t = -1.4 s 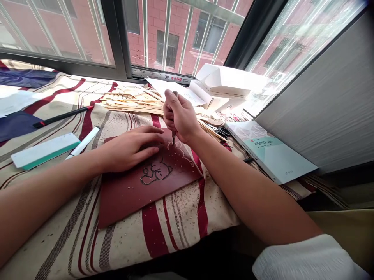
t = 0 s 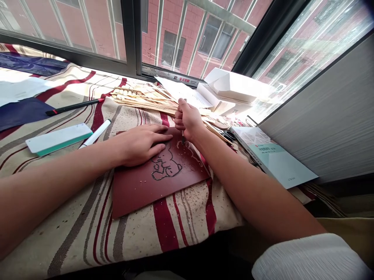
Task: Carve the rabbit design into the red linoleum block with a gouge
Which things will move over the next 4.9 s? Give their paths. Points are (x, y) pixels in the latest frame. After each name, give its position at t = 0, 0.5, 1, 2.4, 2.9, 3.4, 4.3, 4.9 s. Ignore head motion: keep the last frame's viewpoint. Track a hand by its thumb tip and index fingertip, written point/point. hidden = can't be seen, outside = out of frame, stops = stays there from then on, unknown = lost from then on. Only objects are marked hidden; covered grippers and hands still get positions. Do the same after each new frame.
slim metal carving gouge: (182, 121) (192, 112) (184, 119) (179, 120) (185, 123) (186, 123) (182, 115) (166, 121)
left hand: (165, 145)/(171, 138) (166, 145)/(169, 138) (168, 146)/(168, 139) (172, 189)/(170, 148) (172, 190)/(169, 148) (170, 190)/(169, 147) stops
right hand: (178, 89)/(184, 109) (181, 75)/(193, 99) (171, 92)/(183, 106) (168, 91)/(176, 110) (182, 95)/(185, 110) (183, 95)/(185, 110) (170, 83)/(179, 104) (142, 104)/(159, 117)

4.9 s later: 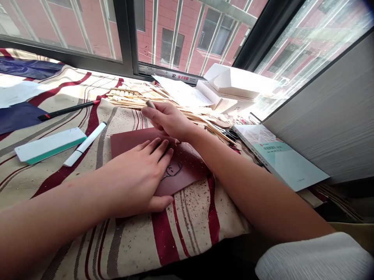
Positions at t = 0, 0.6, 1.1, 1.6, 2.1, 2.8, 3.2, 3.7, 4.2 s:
slim metal carving gouge: (163, 122) (174, 117) (177, 117) (186, 119) (181, 117) (186, 113) (176, 116) stops
right hand: (137, 105)/(156, 118) (157, 90)/(171, 109) (162, 89)/(173, 105) (177, 90)/(180, 106) (176, 89)/(182, 108) (176, 83)/(187, 102) (159, 90)/(171, 107) (161, 93)/(172, 109) (166, 92)/(175, 109)

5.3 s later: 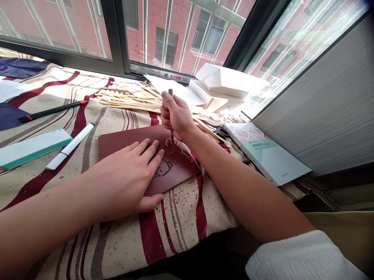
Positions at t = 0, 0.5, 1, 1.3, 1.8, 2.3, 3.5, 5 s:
slim metal carving gouge: (172, 117) (159, 117) (171, 115) (169, 117) (175, 122) (178, 120) (174, 114) (168, 115)
right hand: (159, 88)/(169, 105) (139, 94)/(153, 109) (159, 94)/(165, 107) (154, 92)/(166, 110) (170, 97)/(174, 108) (175, 90)/(179, 103) (161, 85)/(172, 103) (156, 90)/(166, 108)

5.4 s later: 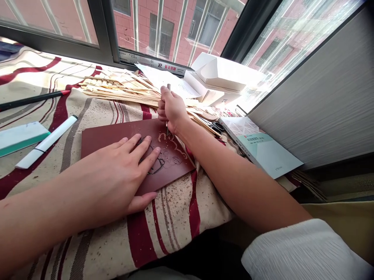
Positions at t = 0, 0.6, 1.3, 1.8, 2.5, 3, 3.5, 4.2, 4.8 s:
slim metal carving gouge: (168, 110) (169, 102) (164, 106) (161, 106) (160, 109) (165, 111) (168, 112) (164, 109) (165, 109)
left hand: (152, 188)/(155, 153) (152, 188)/(155, 153) (149, 190)/(151, 157) (149, 191)/(150, 157) (154, 187)/(155, 150) (154, 188)/(155, 151) (154, 188)/(156, 151) (153, 194)/(155, 153) (155, 197)/(156, 152)
right hand: (160, 82)/(163, 98) (154, 71)/(169, 92) (143, 73)/(162, 96) (137, 74)/(156, 96) (138, 82)/(150, 98) (148, 85)/(156, 98) (156, 83)/(164, 98) (145, 81)/(162, 101) (151, 84)/(166, 104)

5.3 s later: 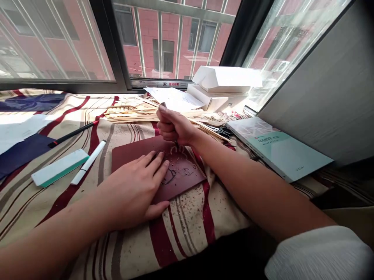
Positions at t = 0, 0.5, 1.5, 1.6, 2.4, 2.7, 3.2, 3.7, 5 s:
slim metal carving gouge: (171, 126) (171, 125) (179, 126) (178, 126) (173, 123) (172, 123) (169, 123) (167, 124) (177, 123)
right hand: (153, 102)/(170, 121) (154, 102)/(170, 120) (172, 101)/(179, 116) (168, 101)/(176, 115) (154, 95)/(168, 112) (155, 94)/(168, 113) (148, 100)/(163, 115) (145, 105)/(162, 119) (166, 98)/(174, 112)

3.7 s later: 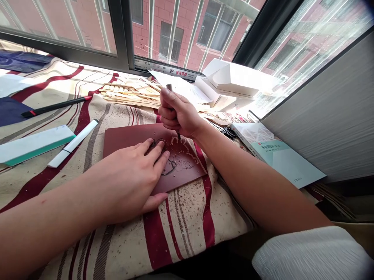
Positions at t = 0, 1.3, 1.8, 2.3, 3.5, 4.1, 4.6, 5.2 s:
slim metal carving gouge: (175, 113) (184, 114) (180, 106) (184, 110) (171, 115) (185, 117) (182, 118) (185, 108)
right hand: (153, 85)/(170, 106) (177, 82)/(183, 101) (160, 68)/(178, 98) (177, 71)/(182, 101) (148, 89)/(165, 109) (173, 91)/(179, 102) (177, 90)/(182, 106) (172, 73)/(184, 106)

